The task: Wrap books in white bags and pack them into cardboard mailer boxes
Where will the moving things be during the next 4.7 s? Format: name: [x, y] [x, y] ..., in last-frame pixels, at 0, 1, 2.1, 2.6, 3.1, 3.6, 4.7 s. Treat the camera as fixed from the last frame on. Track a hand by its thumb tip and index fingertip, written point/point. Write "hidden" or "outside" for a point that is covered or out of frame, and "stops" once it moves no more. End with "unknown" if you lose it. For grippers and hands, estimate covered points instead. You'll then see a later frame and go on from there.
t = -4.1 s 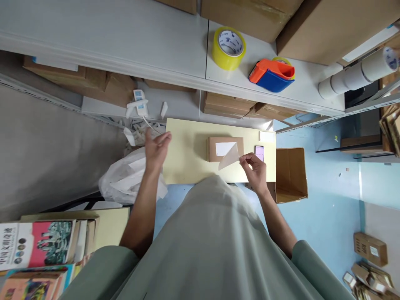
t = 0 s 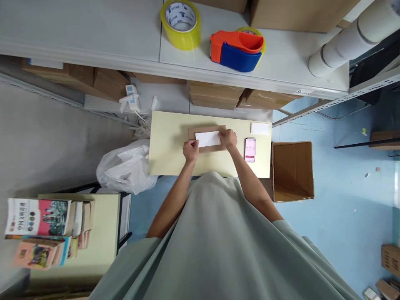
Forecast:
white adhesive label: [208, 139] [204, 141] [202, 141] [202, 140] [204, 140] [211, 149] [294, 183]
small cardboard mailer box: [208, 139] [208, 139] [208, 139] [208, 139] [206, 139] [212, 149] [291, 180]
left hand: [197, 140]/[198, 142] [197, 141]/[198, 143] [197, 147]/[194, 147] [197, 146]/[191, 147] [199, 145]/[189, 145] unknown
right hand: [220, 136]/[220, 138] [203, 136]/[206, 140] [195, 138]/[200, 137] [204, 138]/[206, 142] unknown

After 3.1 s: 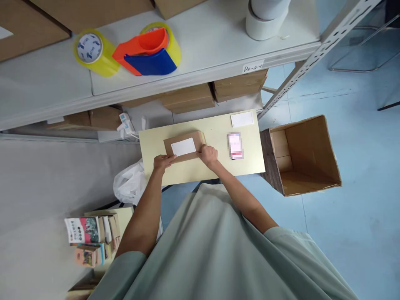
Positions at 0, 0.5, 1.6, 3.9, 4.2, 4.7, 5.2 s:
white adhesive label: [183, 148] [191, 156] [295, 176] hidden hidden hidden hidden
small cardboard mailer box: [184, 147] [191, 156] [291, 173] [279, 140] [279, 140] [279, 140] hidden

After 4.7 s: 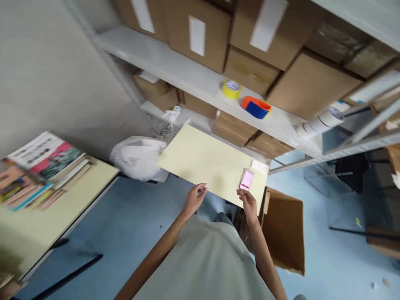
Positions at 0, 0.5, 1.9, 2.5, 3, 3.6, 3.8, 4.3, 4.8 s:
small peach picture book: [11, 179] [11, 179] outside [6, 193] [16, 196] [58, 201] [83, 206] [137, 218] [168, 195]
left hand: [206, 189]/[207, 185] [135, 194]/[137, 187] outside [2, 209]/outside [6, 218]/[5, 210] [35, 219]/[50, 215] [59, 225]/[71, 216] [107, 243]/[118, 225] [143, 214]/[152, 201]
right hand: [241, 192]/[238, 191] [161, 175]/[164, 175] outside [1, 208]/[9, 198] [8, 207]/[27, 198] [52, 208]/[65, 206] [78, 219]/[91, 215] [133, 247]/[142, 237] [174, 219]/[175, 212]

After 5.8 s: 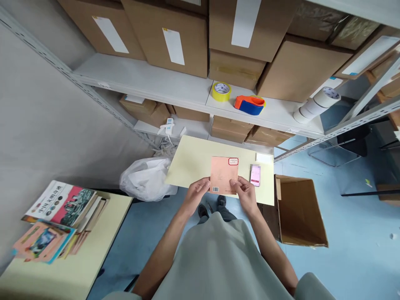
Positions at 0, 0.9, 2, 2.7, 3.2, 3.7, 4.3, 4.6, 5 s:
small peach picture book: [224, 176] [224, 164] [182, 162] [174, 166] [183, 165] [182, 163] [190, 158] [193, 156] [197, 169]
left hand: [211, 181]/[217, 178] [228, 165]/[223, 162] [154, 161]/[160, 155] [147, 166]/[142, 169] [163, 162]/[163, 164] [166, 156]/[164, 165] [176, 150]/[176, 152] [180, 148]/[179, 149] [191, 164]/[189, 162]
right hand: [232, 180]/[225, 178] [240, 160]/[233, 167] [172, 156]/[175, 154] [167, 163]/[169, 159] [181, 163]/[185, 164] [185, 152]/[190, 163] [196, 149]/[196, 152] [200, 148]/[199, 150] [201, 165]/[199, 164]

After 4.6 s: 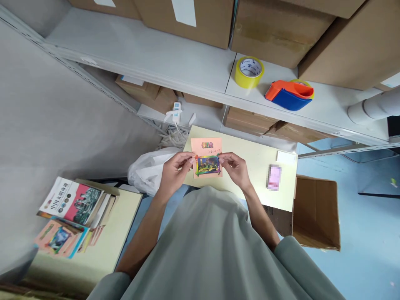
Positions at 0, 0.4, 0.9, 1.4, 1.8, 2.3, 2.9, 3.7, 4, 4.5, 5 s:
small peach picture book: [207, 157] [208, 165] [196, 146] stops
flat white wrapping bag: hidden hidden hidden [164, 166] [161, 158] [162, 157] [181, 153] [220, 171] [230, 171] [232, 169] [234, 167]
left hand: [194, 158]/[192, 155] [203, 164]/[201, 161] [185, 158]/[185, 148] [161, 172]/[160, 166] [149, 161]/[151, 161] [150, 160]/[155, 160] [171, 159]/[172, 146] [215, 153]/[205, 155] [223, 151]/[221, 154] [222, 170]/[219, 159] [209, 163]/[212, 160]
right hand: [220, 159]/[216, 158] [215, 166]/[213, 165] [207, 161]/[206, 157] [209, 171]/[209, 170] [199, 167]/[199, 165] [162, 161]/[175, 134] [176, 153]/[186, 160] [250, 168]/[251, 177] [261, 173]/[261, 182] [261, 170]/[259, 179] [266, 171]/[263, 178]

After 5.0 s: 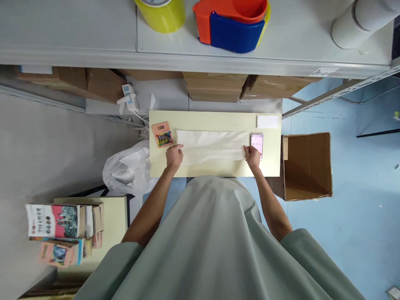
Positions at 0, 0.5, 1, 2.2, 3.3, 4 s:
small peach picture book: [162, 134] [162, 134] [162, 134] [162, 134] [164, 133] [225, 146]
left hand: [180, 150]/[184, 146] [179, 149]/[181, 141] [188, 148]/[182, 140] [207, 148]/[199, 135] [158, 136]/[158, 137] [221, 149]/[218, 151]
right hand: [244, 143]/[244, 151] [241, 148]/[243, 150] [230, 146]/[234, 141] [215, 147]/[221, 135] [209, 153]/[219, 140] [232, 152]/[231, 153]

